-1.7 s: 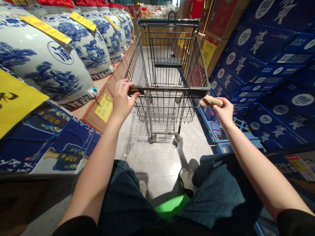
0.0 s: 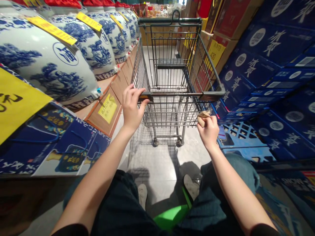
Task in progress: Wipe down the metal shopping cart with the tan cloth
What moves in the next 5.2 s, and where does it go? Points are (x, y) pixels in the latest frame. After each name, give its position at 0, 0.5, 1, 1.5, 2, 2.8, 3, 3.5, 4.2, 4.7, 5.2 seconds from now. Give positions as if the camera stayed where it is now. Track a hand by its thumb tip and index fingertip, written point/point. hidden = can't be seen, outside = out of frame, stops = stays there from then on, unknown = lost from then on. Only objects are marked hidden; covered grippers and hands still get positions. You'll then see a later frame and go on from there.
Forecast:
tan cloth: (202, 118) (187, 121) (184, 120) (189, 121) (197, 120) (199, 119) (183, 123) (182, 121) (177, 121) (176, 121) (174, 116)
left hand: (147, 99)/(144, 90) (144, 109)/(138, 103) (149, 115)/(141, 105) (148, 115)/(142, 109) stops
right hand: (199, 123)/(201, 123) (186, 127)/(186, 126) (186, 124)/(184, 122) (191, 123)/(189, 122) (199, 122)/(197, 121) (200, 123)/(198, 121) (188, 126)/(185, 123) (187, 123)/(184, 120) (182, 124)/(179, 119) (180, 123)/(176, 118) (177, 121)/(173, 117)

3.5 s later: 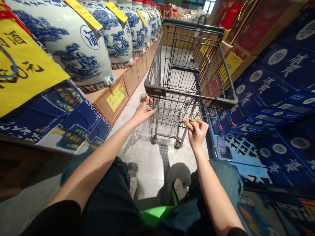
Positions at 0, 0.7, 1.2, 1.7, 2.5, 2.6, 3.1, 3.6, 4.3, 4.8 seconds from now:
tan cloth: (188, 123) (183, 122) (181, 122) (181, 116) (176, 116) (174, 120) (169, 120) (169, 113) (163, 116) (162, 117)
right hand: (192, 126)/(190, 122) (187, 125)/(185, 121) (185, 124)/(182, 119) (182, 122)/(180, 117) (179, 122)/(175, 116) (178, 123)/(175, 118) (173, 121)/(169, 117) (170, 118)/(167, 114) (167, 118)/(163, 115) (165, 124)/(162, 115)

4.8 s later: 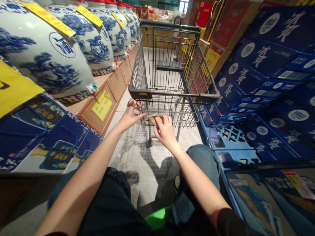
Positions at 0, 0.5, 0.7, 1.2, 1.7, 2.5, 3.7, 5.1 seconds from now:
tan cloth: (153, 120) (147, 116) (147, 120) (146, 119) (139, 112) (137, 110) (146, 120) (171, 124)
left hand: (145, 115)/(140, 108) (138, 114)/(139, 107) (136, 115)/(139, 107) (137, 115)/(138, 105) (138, 115)/(139, 107) (140, 114)/(140, 107) (143, 114)/(140, 107) (143, 113)/(138, 110)
right hand: (157, 126)/(153, 118) (153, 122)/(148, 117) (154, 123)/(149, 119) (152, 122)/(147, 118) (147, 120)/(143, 117) (141, 118)/(140, 118) (149, 128)/(148, 130) (176, 129)/(170, 127)

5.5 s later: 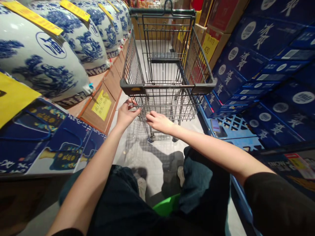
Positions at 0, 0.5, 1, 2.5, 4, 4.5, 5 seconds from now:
tan cloth: (148, 118) (157, 118) (158, 119) (166, 117) (163, 117) (191, 114) (176, 111)
left hand: (140, 109)/(135, 105) (141, 109)/(135, 106) (140, 109)/(135, 105) (140, 111)/(132, 101) (152, 125)/(151, 113) (151, 123)/(152, 113) (151, 123)/(151, 113)
right hand: (147, 123)/(149, 123) (162, 125)/(160, 125) (160, 124)/(158, 124) (170, 122)/(165, 121) (169, 121)/(162, 120) (197, 117)/(190, 116) (181, 117)/(176, 116)

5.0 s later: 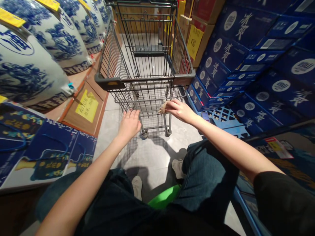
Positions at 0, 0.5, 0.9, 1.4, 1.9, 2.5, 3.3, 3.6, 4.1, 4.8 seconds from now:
tan cloth: (164, 108) (188, 104) (184, 103) (175, 119) (173, 108) (174, 108) (191, 107) (177, 110) (179, 107) (173, 108)
right hand: (169, 112)/(165, 112) (193, 107)/(188, 108) (184, 107)/(184, 107) (180, 119)/(179, 119) (179, 108)/(177, 110) (177, 109)/(174, 110) (187, 113)/(188, 112) (176, 114)/(175, 113) (178, 115)/(175, 112) (176, 115)/(171, 113)

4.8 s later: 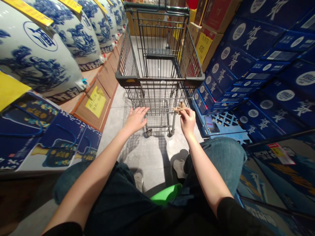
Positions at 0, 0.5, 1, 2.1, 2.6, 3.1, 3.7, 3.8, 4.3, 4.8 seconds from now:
tan cloth: (180, 109) (176, 111) (173, 111) (165, 111) (163, 110) (165, 114) (178, 105) (177, 112) (174, 115) (169, 111)
right hand: (182, 116)/(177, 113) (180, 116)/(175, 114) (177, 116)/(171, 114) (169, 117)/(163, 115) (167, 117)/(161, 115) (172, 117)/(165, 115) (181, 114)/(176, 110) (180, 116)/(175, 114) (179, 119)/(174, 118) (174, 117)/(168, 114)

